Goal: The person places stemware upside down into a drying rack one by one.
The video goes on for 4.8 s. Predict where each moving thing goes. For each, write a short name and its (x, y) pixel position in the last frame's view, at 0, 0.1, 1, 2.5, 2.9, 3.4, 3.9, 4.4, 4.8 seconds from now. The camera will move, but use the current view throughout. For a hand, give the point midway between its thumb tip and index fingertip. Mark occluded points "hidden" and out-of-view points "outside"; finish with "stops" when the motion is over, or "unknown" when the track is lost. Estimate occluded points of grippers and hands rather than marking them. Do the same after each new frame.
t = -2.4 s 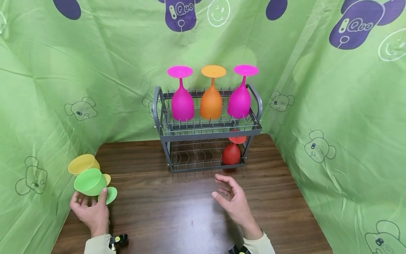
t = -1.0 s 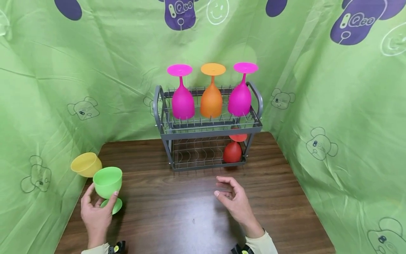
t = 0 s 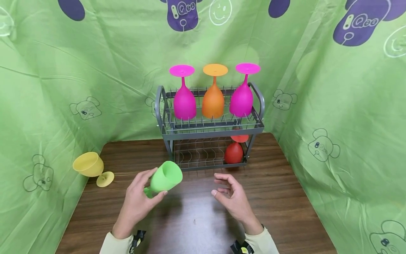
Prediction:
green plastic wine glass: (164, 179) (169, 178) (198, 189) (201, 182) (200, 182) (201, 180) (199, 179) (200, 177) (201, 170)
left hand: (158, 183) (163, 182) (195, 192) (191, 188) (192, 183) (194, 182) (194, 181) (194, 177) (195, 170)
right hand: (213, 186) (212, 186) (208, 186) (214, 182) (213, 183) (214, 184) (214, 182) (228, 173) (245, 159)

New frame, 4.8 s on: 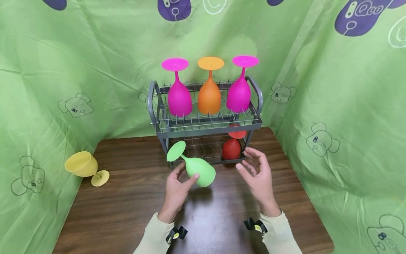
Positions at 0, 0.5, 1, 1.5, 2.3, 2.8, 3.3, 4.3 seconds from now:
green plastic wine glass: (197, 169) (202, 159) (206, 150) (207, 145) (211, 148) stops
left hand: (191, 168) (199, 158) (204, 149) (206, 144) (210, 147) (209, 148) (203, 150) (152, 162)
right hand: (243, 157) (262, 129) (256, 120) (256, 117) (254, 117) (254, 117) (255, 119) (251, 147)

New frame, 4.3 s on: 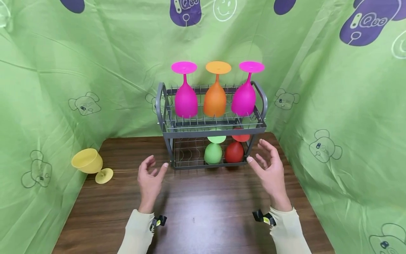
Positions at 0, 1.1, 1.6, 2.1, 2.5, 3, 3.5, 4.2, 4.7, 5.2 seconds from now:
yellow plastic wine glass: (90, 163) (90, 163) (89, 163) (86, 163) (89, 164) (109, 164) (133, 172) (176, 182) (192, 188) (198, 193)
left hand: (157, 161) (86, 172) (85, 167) (80, 165) (82, 166) (102, 164) (127, 172) (172, 184) (191, 190) (199, 196)
right hand: (256, 149) (223, 177) (218, 182) (220, 184) (219, 182) (223, 180) (223, 179) (213, 182) (206, 186) (203, 190)

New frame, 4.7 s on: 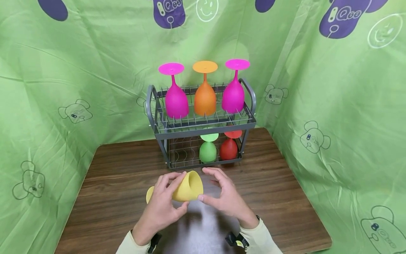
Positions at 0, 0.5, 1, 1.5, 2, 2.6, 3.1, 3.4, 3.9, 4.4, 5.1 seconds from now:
yellow plastic wine glass: (185, 188) (191, 192) (191, 191) (190, 180) (188, 178) (184, 180) (183, 180) (183, 178) (180, 172) (179, 162) (180, 152)
left hand: (185, 190) (194, 195) (194, 194) (187, 188) (175, 181) (176, 179) (175, 178) (175, 177) (173, 171) (175, 161) (178, 150)
right hand: (199, 184) (197, 188) (197, 188) (202, 179) (203, 179) (199, 181) (198, 180) (209, 171) (238, 137) (252, 115) (248, 110)

